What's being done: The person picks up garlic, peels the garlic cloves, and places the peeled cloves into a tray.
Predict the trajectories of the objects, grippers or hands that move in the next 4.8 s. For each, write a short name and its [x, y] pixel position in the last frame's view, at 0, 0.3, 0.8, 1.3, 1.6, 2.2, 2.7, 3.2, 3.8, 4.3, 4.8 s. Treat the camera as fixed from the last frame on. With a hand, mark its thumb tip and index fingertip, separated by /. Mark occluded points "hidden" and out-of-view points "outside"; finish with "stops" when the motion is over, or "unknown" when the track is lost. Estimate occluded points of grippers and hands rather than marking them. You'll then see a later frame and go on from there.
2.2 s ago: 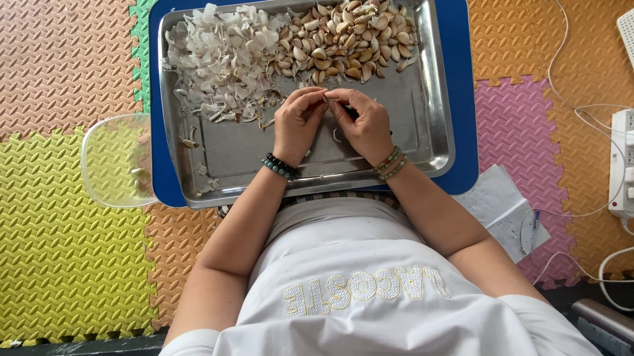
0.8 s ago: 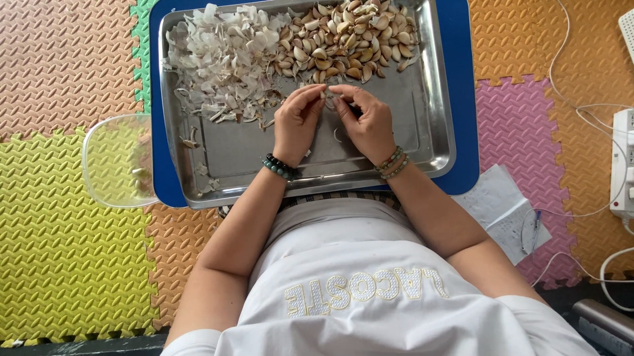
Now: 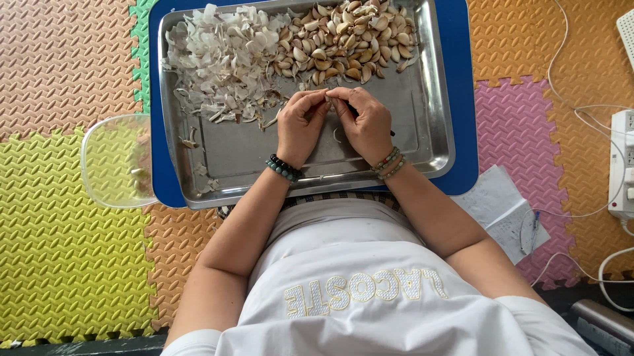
pale garlic clove: [328, 97] [328, 97] [326, 96] [327, 97] [328, 96] [326, 95] [327, 97] [315, 88] [322, 92] stops
left hand: [328, 104]/[328, 94] [329, 103]/[329, 94] [327, 100]/[327, 91] [327, 103]/[328, 94] [329, 100]/[330, 88] [329, 102]/[326, 91] [329, 103]/[327, 94] [312, 91]/[315, 82] [319, 97]/[322, 84] stops

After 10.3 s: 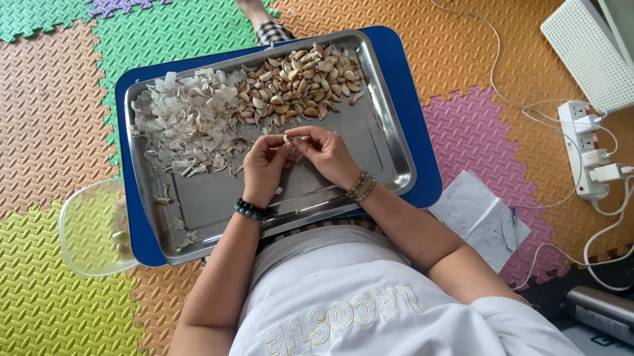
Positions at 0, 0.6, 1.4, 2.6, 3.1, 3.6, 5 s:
left hand: [290, 143]/[288, 140] [290, 143]/[288, 139] [291, 142]/[287, 134] [294, 144]/[290, 139] [293, 142]/[294, 134] [274, 138]/[274, 127] [279, 140]/[280, 129]
right hand: [294, 139]/[287, 132] [295, 140]/[289, 133] [299, 137]/[291, 128] [296, 137]/[290, 133] [304, 133]/[298, 130] [302, 137]/[299, 135] [310, 126]/[305, 119]

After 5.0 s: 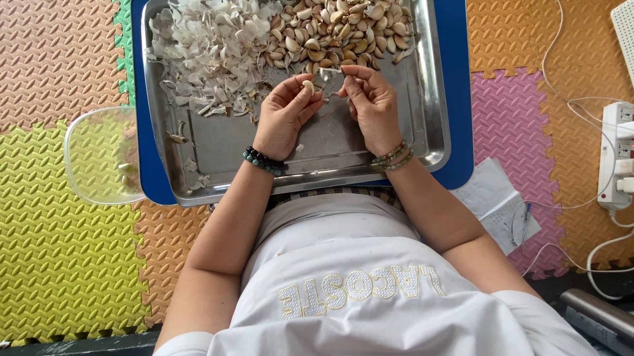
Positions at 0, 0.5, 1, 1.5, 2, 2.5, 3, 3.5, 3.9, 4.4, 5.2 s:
pale garlic clove: [309, 87] [312, 88] [314, 90] [314, 89] [315, 87] [316, 89] [319, 90] [314, 89] [315, 88] [278, 78] hidden
small black-handled knife: [357, 95] [345, 101] [351, 100] [352, 99] [348, 103] [347, 105] [350, 102] [348, 101] [349, 101] [352, 101] [345, 124]
left hand: [308, 90]/[310, 78] [311, 90]/[310, 74] [312, 91]/[312, 79] [308, 88]/[310, 78] [312, 92]/[315, 75] [316, 95]/[316, 76] [319, 95]/[319, 81] [314, 94]/[319, 84] [313, 92]/[318, 83] [277, 83]/[280, 73] [129, 72]/[107, 50]
right hand: [346, 79]/[341, 70] [325, 97]/[321, 83] [332, 88]/[325, 80] [333, 87]/[325, 79] [325, 94]/[319, 82] [326, 97]/[321, 82] [331, 90]/[325, 80] [329, 91]/[322, 85] [329, 91]/[323, 82] [334, 90]/[327, 84] [315, 126]/[307, 121]

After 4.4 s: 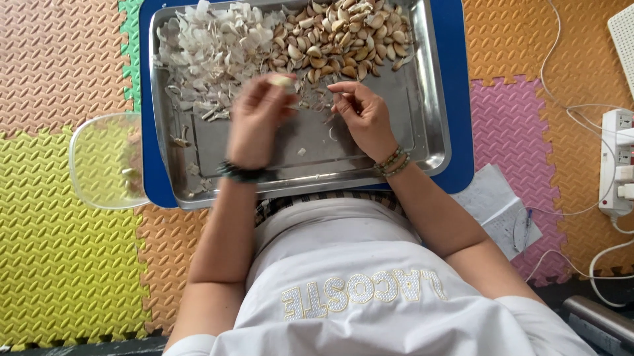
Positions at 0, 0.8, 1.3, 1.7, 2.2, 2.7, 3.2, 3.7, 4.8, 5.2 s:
small pinkish garlic clove: hidden hidden hidden [268, 64] [248, 41] [324, 95] stops
small black-handled knife: [355, 105] [347, 128] [349, 127] [349, 129] [346, 117] [355, 107] [351, 107] [352, 113] [355, 108] [358, 108]
left hand: [282, 86]/[284, 77] [136, 74]/[115, 53] [270, 68]/[266, 60] [270, 68]/[269, 65] [247, 44]/[252, 36] [319, 93]/[320, 88] [323, 98]/[321, 88] [323, 103]/[321, 97] [328, 101]/[322, 94] [330, 99]/[323, 94]
right hand: [337, 94]/[330, 88] [317, 129]/[310, 125] [318, 128]/[312, 123] [318, 127]/[313, 123] [327, 113]/[323, 106] [338, 99]/[332, 93] [332, 97]/[326, 92] [334, 100]/[327, 95] [337, 98]/[330, 95] [343, 95]/[336, 91]

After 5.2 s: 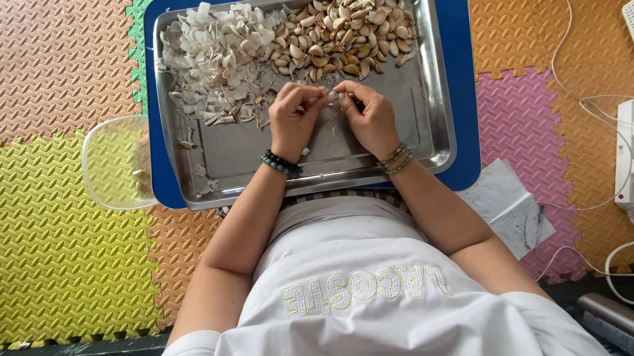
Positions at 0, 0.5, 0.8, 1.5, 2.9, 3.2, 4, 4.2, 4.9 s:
left hand: [330, 97]/[322, 92] [326, 96]/[322, 86] [325, 95]/[321, 87] [324, 96]/[320, 90] [322, 95]/[322, 84] [315, 91]/[318, 78] [322, 96]/[321, 85] stops
right hand: [342, 93]/[335, 89] [331, 96]/[327, 86] [338, 92]/[332, 89] [341, 92]/[335, 87] [341, 96]/[334, 89] [342, 93]/[338, 76] [334, 94]/[325, 89] stops

